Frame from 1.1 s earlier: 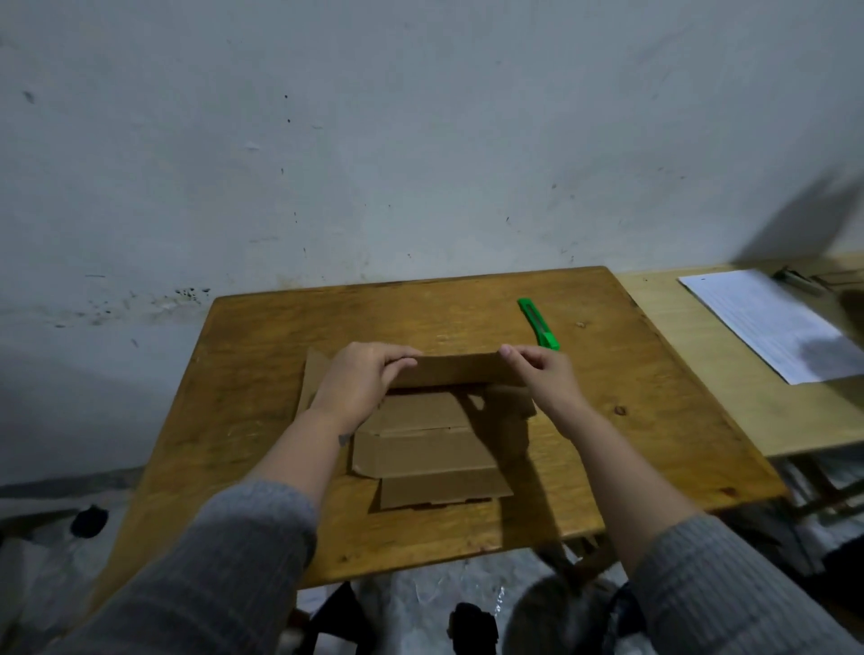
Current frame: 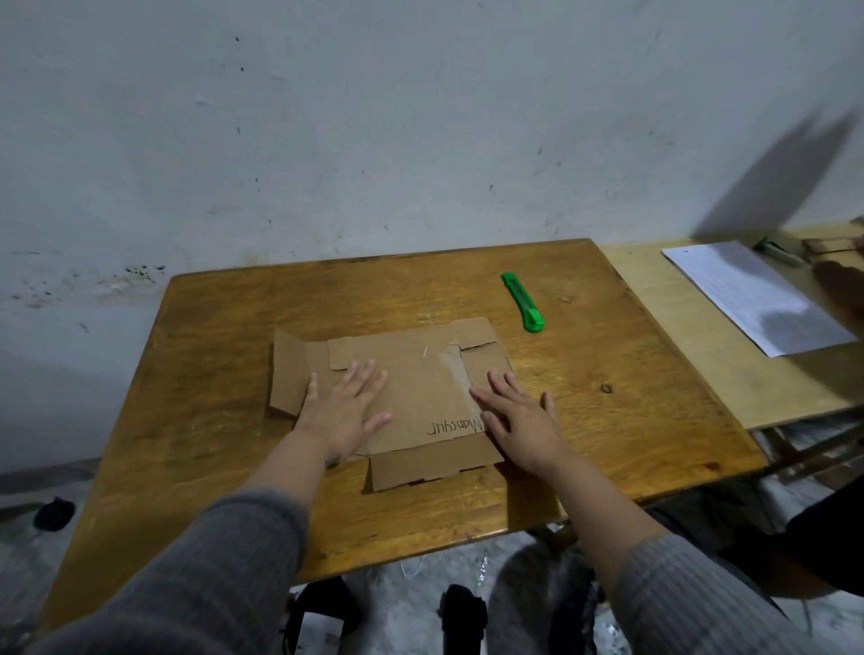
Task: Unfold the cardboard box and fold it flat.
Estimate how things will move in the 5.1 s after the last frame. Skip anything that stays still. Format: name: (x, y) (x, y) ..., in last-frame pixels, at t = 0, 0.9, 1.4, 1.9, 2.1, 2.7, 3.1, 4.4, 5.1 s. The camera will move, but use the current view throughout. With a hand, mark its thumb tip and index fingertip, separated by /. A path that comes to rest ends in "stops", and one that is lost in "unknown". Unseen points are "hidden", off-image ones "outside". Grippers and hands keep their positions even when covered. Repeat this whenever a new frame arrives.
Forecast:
brown cardboard box: (408, 396) (396, 378) (400, 374) (394, 375) (385, 375) (380, 380) (379, 382) (401, 366) (413, 362)
left hand: (390, 411)/(385, 366) (379, 372)/(379, 358) (398, 407)/(381, 360) (395, 405)/(379, 360) (396, 406)/(381, 360) (395, 404)/(380, 360) (388, 404)/(375, 365) (401, 394)/(405, 334) (411, 396)/(411, 356)
right hand: (485, 410)/(471, 384) (477, 400)/(487, 379) (508, 364)/(515, 354) (480, 359)/(470, 341) (453, 366)/(452, 346) (447, 394)/(435, 364) (439, 397)/(434, 364) (444, 395)/(436, 361) (449, 389)/(438, 350)

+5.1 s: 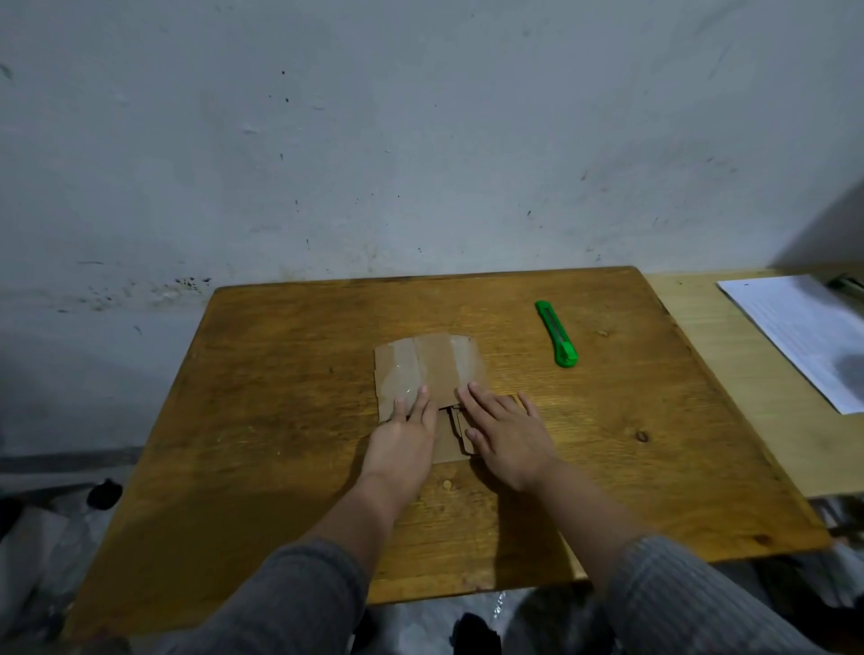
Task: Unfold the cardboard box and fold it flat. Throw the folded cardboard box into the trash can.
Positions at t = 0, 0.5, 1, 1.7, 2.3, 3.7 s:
brown cardboard box: (435, 393) (440, 390) (441, 388) (438, 392) (521, 470) outside
left hand: (430, 427)/(433, 386) (416, 379)/(401, 356) (436, 398)/(421, 365) (423, 394)/(416, 368) (510, 486)/(501, 433) outside
right hand: (469, 424)/(461, 382) (454, 409)/(452, 393) (455, 407)/(457, 369) (461, 404)/(458, 372) (561, 494)/(554, 449) outside

